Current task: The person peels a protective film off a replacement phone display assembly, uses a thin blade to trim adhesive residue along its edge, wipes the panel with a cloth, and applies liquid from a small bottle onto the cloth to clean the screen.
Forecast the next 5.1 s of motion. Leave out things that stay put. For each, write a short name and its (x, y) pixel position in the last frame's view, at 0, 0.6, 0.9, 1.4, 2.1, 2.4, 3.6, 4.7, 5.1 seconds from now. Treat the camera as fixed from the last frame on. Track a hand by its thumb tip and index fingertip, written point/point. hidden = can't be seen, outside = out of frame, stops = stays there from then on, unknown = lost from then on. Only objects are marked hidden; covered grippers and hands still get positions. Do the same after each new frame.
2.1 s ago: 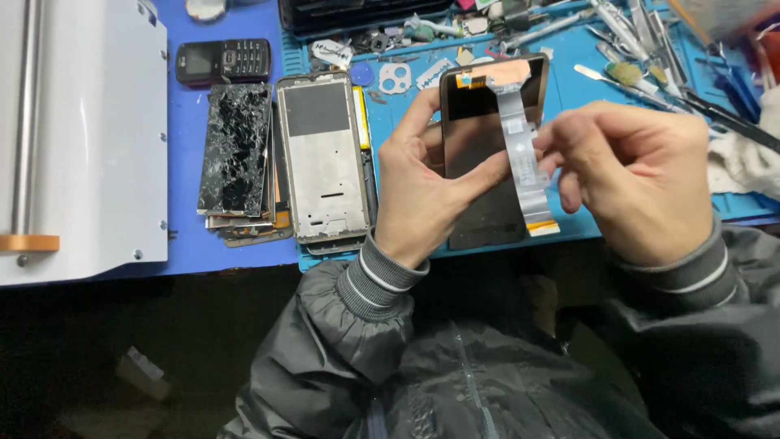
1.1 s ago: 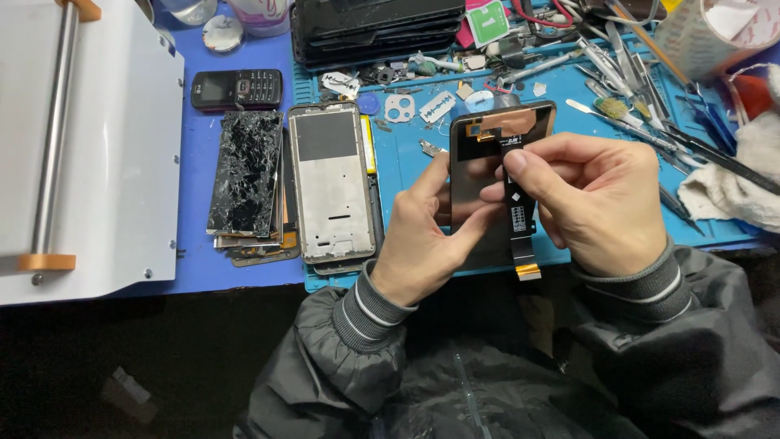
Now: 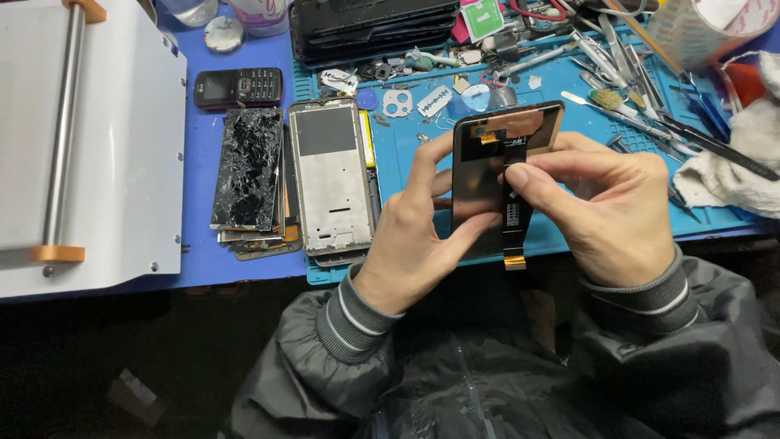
phone display assembly with flex cable: (503, 180) (508, 190) (510, 192) (508, 190) (509, 193) (504, 195) (494, 188) (488, 195) (485, 194)
left hand: (492, 227)/(461, 138) (537, 111)/(521, 123) (532, 125)/(523, 122) (519, 127)/(509, 117) (523, 124)/(504, 119) (520, 123)/(508, 109) (478, 99)/(488, 82) (490, 128)/(487, 118) (457, 132)/(497, 112)
right hand: (517, 182)/(515, 175) (522, 184)/(517, 182) (522, 185)/(519, 183) (520, 183)/(518, 181) (563, 151)/(583, 166) (525, 134)/(526, 124) (530, 128)/(522, 110) (509, 126)/(507, 116) (520, 121)/(506, 109)

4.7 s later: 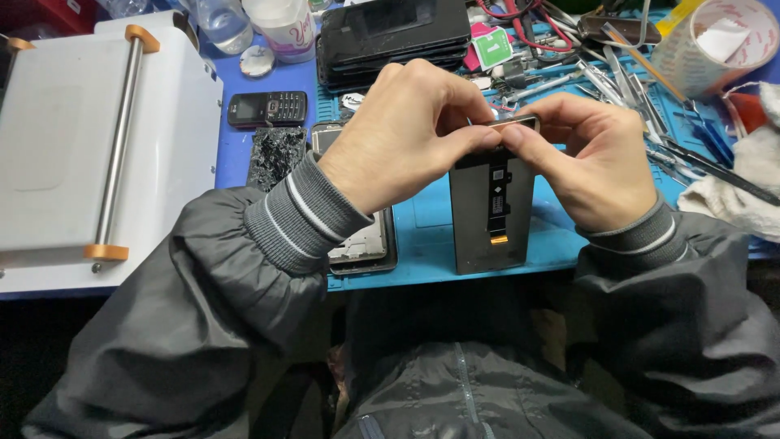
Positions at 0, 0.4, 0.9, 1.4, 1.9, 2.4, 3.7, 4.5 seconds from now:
phone display assembly with flex cable: (491, 200) (488, 200) (490, 200) (487, 201) (506, 183) (542, 226) (514, 188) (499, 182)
left hand: (490, 137)/(487, 129) (461, 142)/(496, 123) (464, 138)/(491, 119) (470, 137)/(474, 125) (435, 123)/(449, 97) (537, 276)/(534, 168) (502, 266)/(471, 167) (492, 264)/(443, 150)
right hand: (510, 139)/(508, 129) (520, 134)/(507, 124) (507, 133)/(505, 119) (506, 137)/(507, 125) (561, 121)/(560, 105) (630, 252)/(644, 227) (580, 260)/(590, 262) (562, 230)/(588, 241)

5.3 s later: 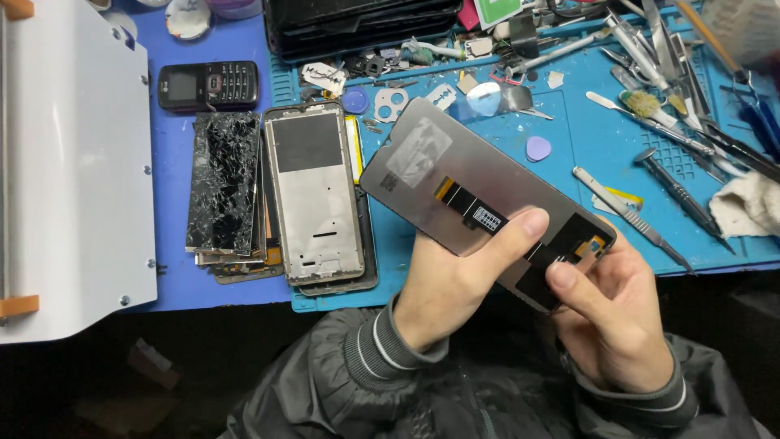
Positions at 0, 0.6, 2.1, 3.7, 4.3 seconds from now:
phone display assembly with flex cable: (485, 205) (454, 214) (465, 209) (453, 211) (453, 211)
stained white cloth: (750, 204) (750, 204) (750, 204) outside outside
left hand: (530, 228)/(537, 208) (521, 222)/(515, 191) (513, 219)/(499, 171) outside/(523, 342) (253, 437)/(232, 360)
right hand: (560, 276)/(555, 215) (557, 275)/(556, 263) (579, 272)/(590, 276) (618, 312)/(591, 286) outside

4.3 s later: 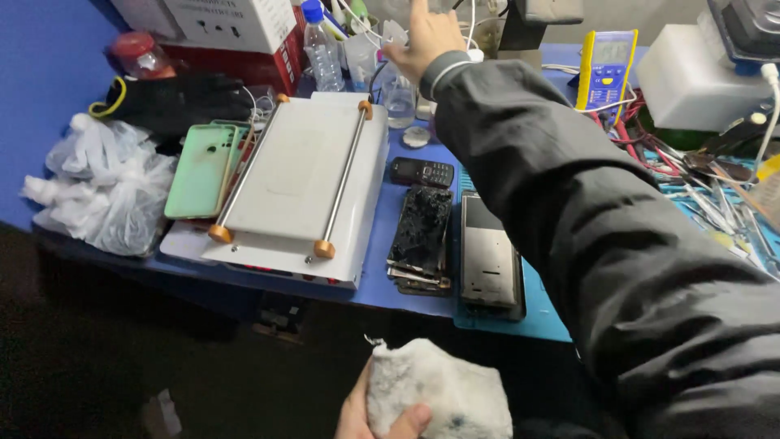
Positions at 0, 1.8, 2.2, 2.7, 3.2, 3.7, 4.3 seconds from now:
stained white cloth: (436, 393) hidden (415, 349) (359, 343) (276, 388) (241, 418) (235, 406)
small clear spray bottle: (397, 88) (397, 88) (397, 88) (390, 67) (439, 356) (392, 413) (371, 417)

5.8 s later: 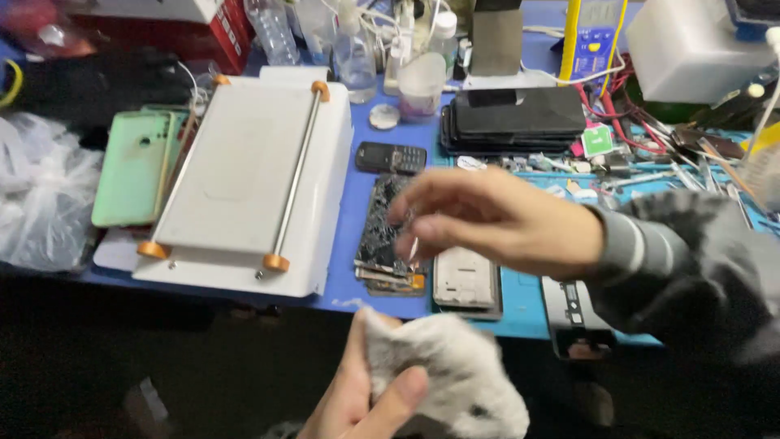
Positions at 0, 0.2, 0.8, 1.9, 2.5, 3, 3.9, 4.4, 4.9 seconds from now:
phone display assembly with flex cable: (575, 311) (575, 311) (575, 311) (575, 311) (609, 318) (651, 331) (597, 249) (591, 241) (596, 250)
stained white cloth: (448, 376) (560, 373) outside outside (650, 406) (647, 406) (632, 349) (626, 339) (622, 356)
left hand: (410, 379)/(405, 321) (554, 361)/(529, 311) (705, 395)/(684, 348) (599, 390)/(594, 386) (575, 370)/(583, 400) (592, 385)/(595, 367) (580, 284)/(580, 271) (578, 274)/(573, 274) (593, 288)/(581, 274)
right hand: (421, 215)/(397, 210) (542, 341)/(509, 322) outside/(646, 431) (544, 346)/(532, 336) (625, 387)/(593, 363) (633, 395)/(620, 375) (661, 339)/(621, 309) (649, 305)/(596, 285) (607, 350)/(601, 312)

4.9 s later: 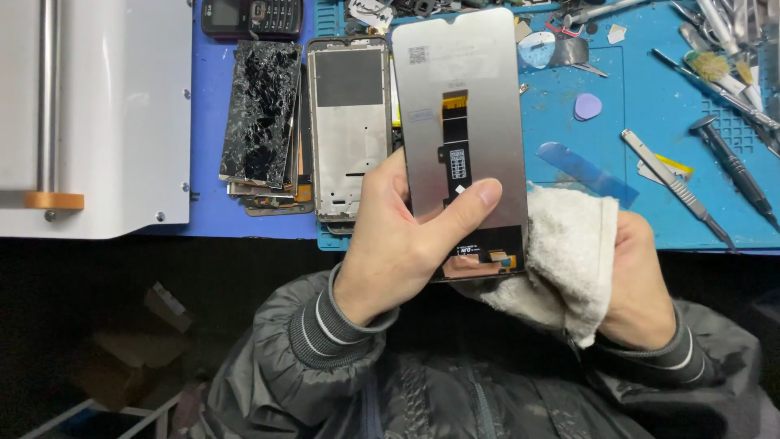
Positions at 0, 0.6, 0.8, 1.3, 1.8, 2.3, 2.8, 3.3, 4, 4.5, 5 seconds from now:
phone display assembly with flex cable: (461, 146) (477, 153) (431, 127) (465, 169) (376, 107) (425, 127) (418, 124) (409, 121) (408, 122) (406, 129) (394, 135)
stained white cloth: (558, 259) (581, 196) (531, 240) (568, 168) (499, 272) (548, 240) (555, 246) (557, 237) (562, 226) (567, 230) (569, 229)
left hand: (488, 196)/(481, 174) (513, 197)/(507, 168) (472, 164)/(469, 143) (493, 195)/(489, 178) (419, 138)/(417, 118) (445, 150)/(453, 129) (459, 156)/(453, 149) (461, 162)/(452, 146) (461, 160)/(447, 157) (453, 155)/(438, 167) (451, 160)/(433, 165)
right hand: (542, 253)/(543, 206) (543, 185)/(563, 160) (515, 232)/(531, 190) (516, 187)/(540, 144) (501, 284)/(499, 239) (530, 244)/(528, 180) (531, 236)/(542, 191) (520, 226)/(541, 185) (529, 211)/(553, 175) (540, 208)/(570, 177) (546, 208)/(570, 184)

